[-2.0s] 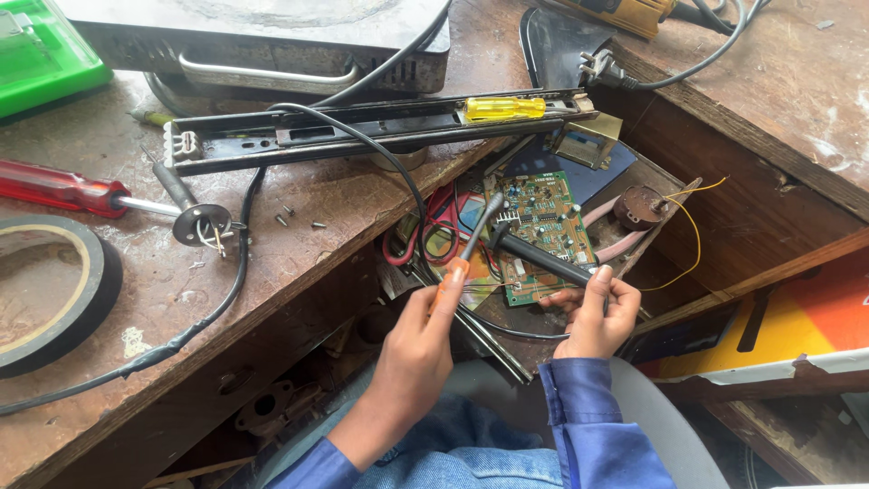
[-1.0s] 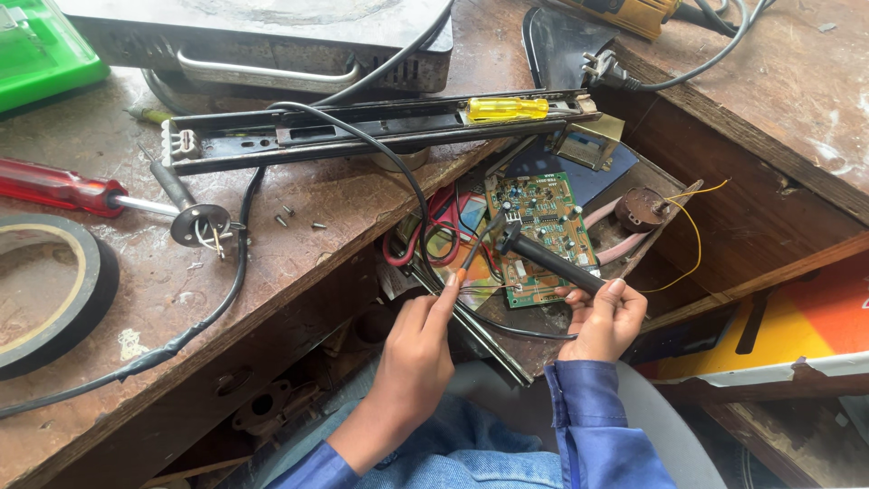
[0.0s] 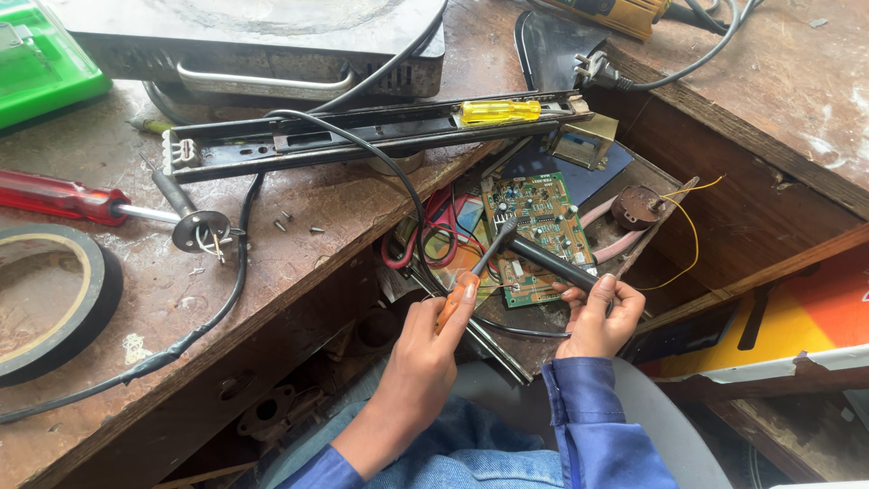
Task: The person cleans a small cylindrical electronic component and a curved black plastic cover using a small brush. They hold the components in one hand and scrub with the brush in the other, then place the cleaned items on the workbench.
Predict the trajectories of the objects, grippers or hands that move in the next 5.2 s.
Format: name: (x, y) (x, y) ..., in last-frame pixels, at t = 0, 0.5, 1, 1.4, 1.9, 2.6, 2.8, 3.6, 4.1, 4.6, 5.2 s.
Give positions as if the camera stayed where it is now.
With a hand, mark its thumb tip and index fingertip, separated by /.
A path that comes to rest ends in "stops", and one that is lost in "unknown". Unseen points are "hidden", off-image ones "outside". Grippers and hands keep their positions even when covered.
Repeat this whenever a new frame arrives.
small orange-handled brush tool: (478, 269) (473, 266) (471, 263) (470, 271) (454, 256) (465, 265) (448, 264) (451, 266) (463, 266) stops
left hand: (439, 339)/(470, 287) (435, 341)/(467, 284) (436, 335)/(465, 281) (434, 334)/(464, 286) (423, 324)/(447, 265) (432, 342)/(457, 284) (424, 344)/(442, 278) (432, 340)/(444, 277) (438, 334)/(453, 274) stops

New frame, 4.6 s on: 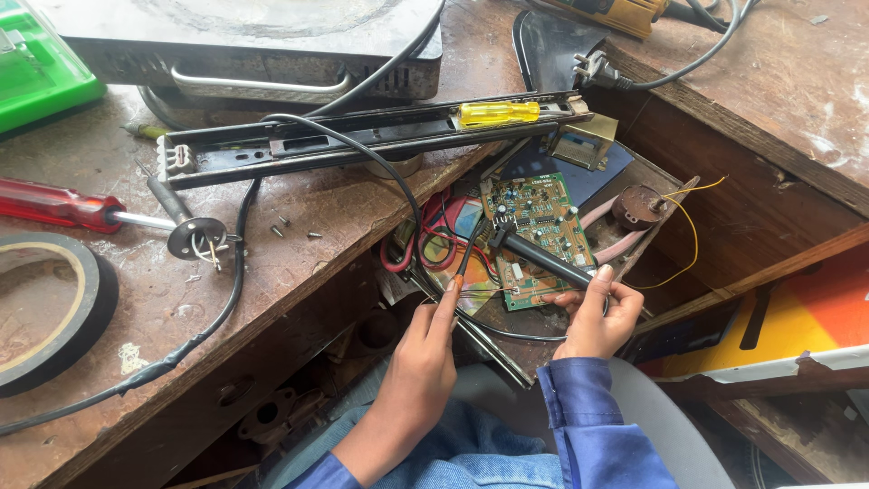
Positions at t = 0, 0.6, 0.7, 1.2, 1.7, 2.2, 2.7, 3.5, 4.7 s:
left hand: (440, 339)/(453, 279) (441, 341)/(451, 281) (439, 342)/(453, 281) (435, 342)/(456, 279) (433, 346)/(460, 280) (430, 346)/(459, 280) (424, 348)/(450, 276) (430, 354)/(457, 284) (432, 345)/(455, 281)

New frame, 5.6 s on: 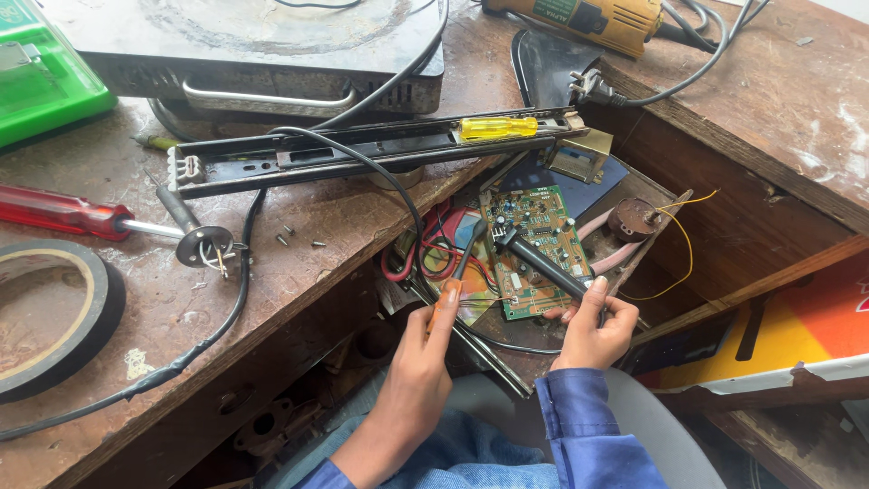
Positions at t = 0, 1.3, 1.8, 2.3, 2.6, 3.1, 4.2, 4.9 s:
small orange-handled brush tool: (459, 272) (458, 291) (489, 290) (484, 292) (485, 289) (500, 300) (495, 274) (515, 302)
left hand: (431, 357)/(454, 291) (434, 358)/(457, 296) (445, 358)/(476, 307) (445, 362)/(482, 305) (443, 360)/(477, 300) (448, 366)/(489, 312) (439, 329)/(489, 279) (449, 341)/(499, 300)
right hand: (600, 282)/(596, 301) (598, 283)/(595, 299) (594, 282)/(593, 297) (587, 282)/(591, 295) (587, 279)/(592, 294) (561, 277)/(581, 280) (567, 277)/(580, 283) (572, 277)/(581, 283)

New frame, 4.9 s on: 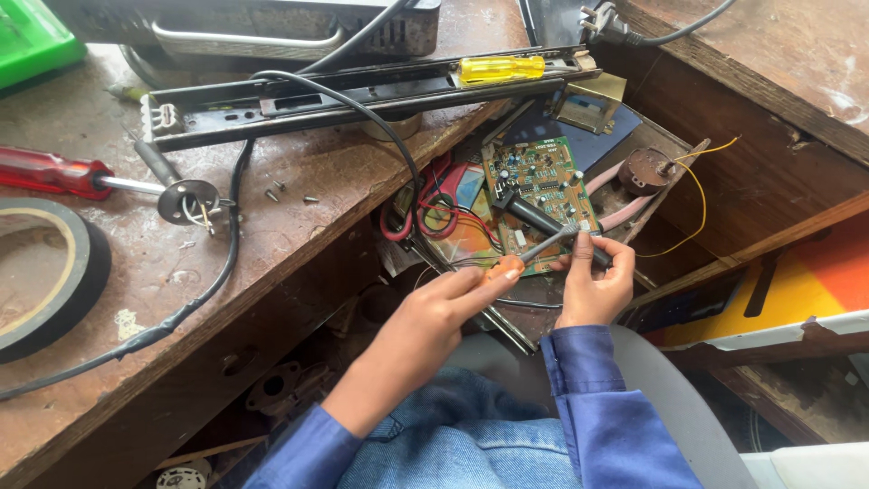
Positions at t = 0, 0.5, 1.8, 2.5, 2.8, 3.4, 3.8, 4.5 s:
small orange-handled brush tool: (523, 258) (494, 237) (506, 285) (523, 264) (511, 251) (498, 245) (502, 244) (549, 274)
left hand: (453, 300)/(506, 256) (439, 295)/(489, 247) (485, 323)/(479, 287) (466, 306)/(503, 256) (482, 308)/(499, 249) (466, 307)/(493, 239) (472, 305)/(495, 236) (503, 328)/(532, 261)
right hand: (582, 234)/(592, 241) (579, 237)/(589, 238) (581, 237)/(579, 233) (585, 232)/(582, 237) (590, 230)/(583, 236) (594, 229)/(582, 233) (602, 232)/(583, 234) (624, 235)/(589, 233)

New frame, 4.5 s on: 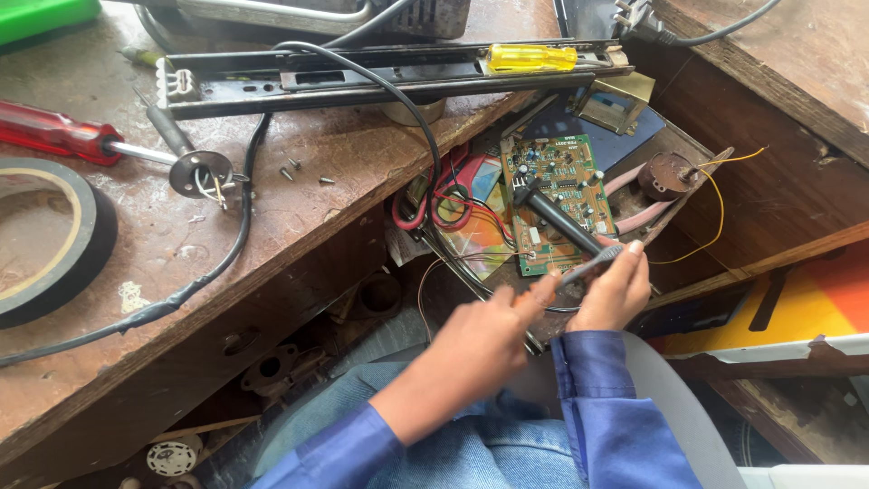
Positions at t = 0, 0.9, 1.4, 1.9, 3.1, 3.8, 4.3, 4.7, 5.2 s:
small orange-handled brush tool: (565, 278) (528, 242) (548, 252) (567, 265) (536, 240) (546, 226) (596, 198) (598, 185) (600, 168)
black cylindrical component with flange: (565, 224) (568, 232) (571, 224) (572, 209) (558, 220) (562, 219) (586, 249) (534, 206) (563, 221)
left hand: (513, 330)/(548, 264) (486, 303)/(508, 239) (499, 303)/(529, 246) (506, 311)/(542, 250) (481, 297)/(517, 232) (495, 282)/(522, 221) (562, 217)/(565, 158) (587, 242)/(585, 173) (658, 75)/(672, 48)
right hand: (643, 243)/(606, 238) (610, 253)/(617, 247) (618, 243)/(614, 253) (620, 239)/(606, 259) (580, 249)/(596, 242) (573, 252)/(601, 225) (568, 261)/(589, 235) (575, 254)/(591, 237) (588, 245)/(596, 234)

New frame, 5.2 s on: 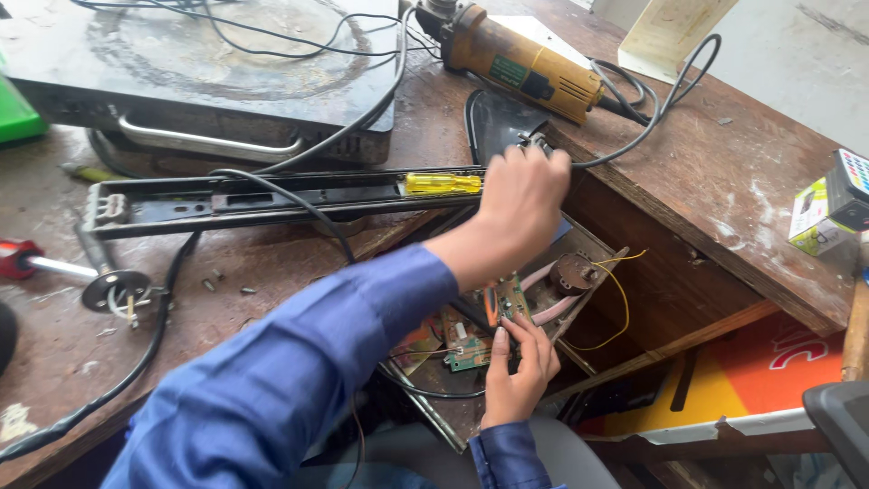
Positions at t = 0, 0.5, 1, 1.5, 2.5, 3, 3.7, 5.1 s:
black cylindrical component with flange: (474, 314) (473, 251) (446, 230) (425, 224) (374, 408) stops
curved black plastic cover: (502, 122) (514, 114) (501, 117) (488, 114) (495, 153) (483, 202) (487, 270) (490, 319)
left hand: (539, 194)/(546, 174) (505, 147)/(458, 93) (487, 127)/(450, 93) (459, 131)/(430, 110) (415, 213)/(412, 197) (387, 262)/(394, 257) (446, 340)/(425, 290) (458, 399)/(434, 342)
right hand: (499, 336)/(506, 324) (494, 331)/(500, 321) (477, 317)/(483, 307) (475, 314)/(481, 305) (473, 346)/(495, 337) (480, 357)/(493, 348) (483, 387)/(532, 356) (525, 370)/(497, 342)

